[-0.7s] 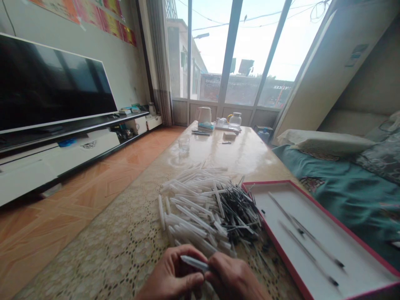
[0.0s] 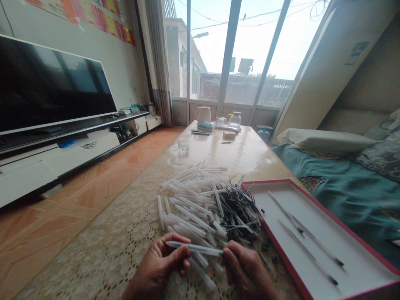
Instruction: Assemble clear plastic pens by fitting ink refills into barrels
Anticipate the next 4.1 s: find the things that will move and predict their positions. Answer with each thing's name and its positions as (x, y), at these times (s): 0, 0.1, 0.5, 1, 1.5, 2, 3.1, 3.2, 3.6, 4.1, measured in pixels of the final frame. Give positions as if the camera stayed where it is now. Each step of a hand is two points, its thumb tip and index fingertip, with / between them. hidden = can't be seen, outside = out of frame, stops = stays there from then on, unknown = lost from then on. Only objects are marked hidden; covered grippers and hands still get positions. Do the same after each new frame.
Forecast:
clear plastic pen: (196, 248) (195, 248) (194, 248) (194, 247) (194, 247) (194, 247) (182, 230) (184, 233) hidden hidden
thin ink refill: hidden hidden hidden hidden hidden hidden (234, 226) (245, 213) hidden hidden
left hand: (189, 246)/(189, 245) (189, 246)/(189, 246) (188, 247)/(188, 248) (189, 245)/(188, 246) (189, 246)/(187, 246) (188, 244)/(187, 245) (179, 235)/(174, 229) (181, 235)/(177, 231) (187, 237)/(170, 211) (181, 235)/(176, 221)
right hand: (223, 250)/(226, 273) (223, 250)/(226, 272) (223, 250)/(226, 275) (221, 251)/(223, 263) (221, 252)/(220, 263) (222, 251)/(222, 269) (258, 225)/(262, 238) (263, 219)/(265, 228) (272, 212)/(272, 211) (286, 204)/(282, 201)

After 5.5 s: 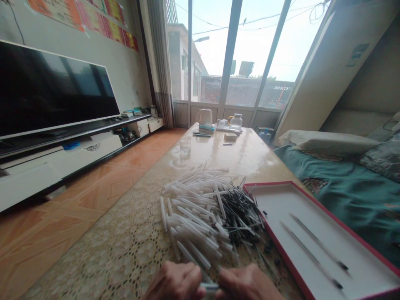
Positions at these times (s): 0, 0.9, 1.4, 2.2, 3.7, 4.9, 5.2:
clear plastic pen: (211, 287) (223, 247) (197, 253) (194, 248) (193, 248) (190, 241) (191, 244)
clear pen cap: (201, 285) (193, 214) hidden hidden hidden hidden hidden
left hand: (206, 284)/(199, 298) (190, 240)/(191, 218) (196, 252)/(196, 251) (191, 247)/(191, 248) (192, 247)/(192, 247) (187, 242)/(187, 240) (190, 245)/(190, 244)
right hand: (211, 290)/(225, 298) (227, 256)/(220, 260) (219, 255)/(217, 269) (219, 255)/(218, 256) (220, 253)/(217, 254) (239, 229)/(238, 220) (220, 248)/(221, 258)

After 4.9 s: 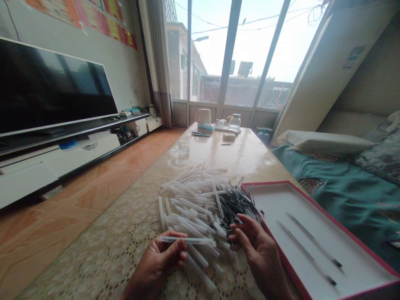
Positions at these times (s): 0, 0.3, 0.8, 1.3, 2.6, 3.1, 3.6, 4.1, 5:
clear plastic pen: (188, 241) (188, 244) (167, 224) (183, 219) hidden hidden hidden hidden hidden
clear plastic pen: (306, 253) (306, 253) (306, 253) hidden (204, 280) (208, 282) (208, 272) (208, 262) (193, 248)
clear pen cap: hidden hidden hidden hidden (198, 276) (201, 281) (183, 235) hidden hidden
left hand: (185, 242)/(185, 240) (188, 244)/(188, 243) (171, 228)/(166, 223) (185, 232)/(165, 207) (201, 279)/(196, 293) (202, 272)/outside (190, 241)/(192, 229) (205, 274)/(205, 254) (190, 247)/(187, 249)
right hand: (236, 228)/(236, 219) (218, 247)/(219, 257) (257, 220)/(259, 229) (281, 218)/(281, 215) (208, 284)/(215, 295) (206, 282)/(221, 286) unknown

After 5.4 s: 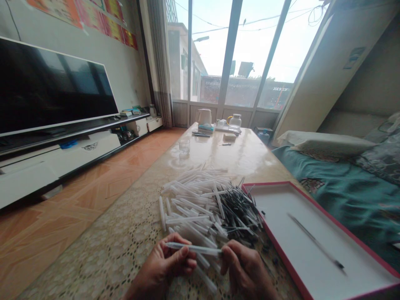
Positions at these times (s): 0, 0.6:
right hand: (222, 249)/(222, 269) (220, 252)/(218, 256)

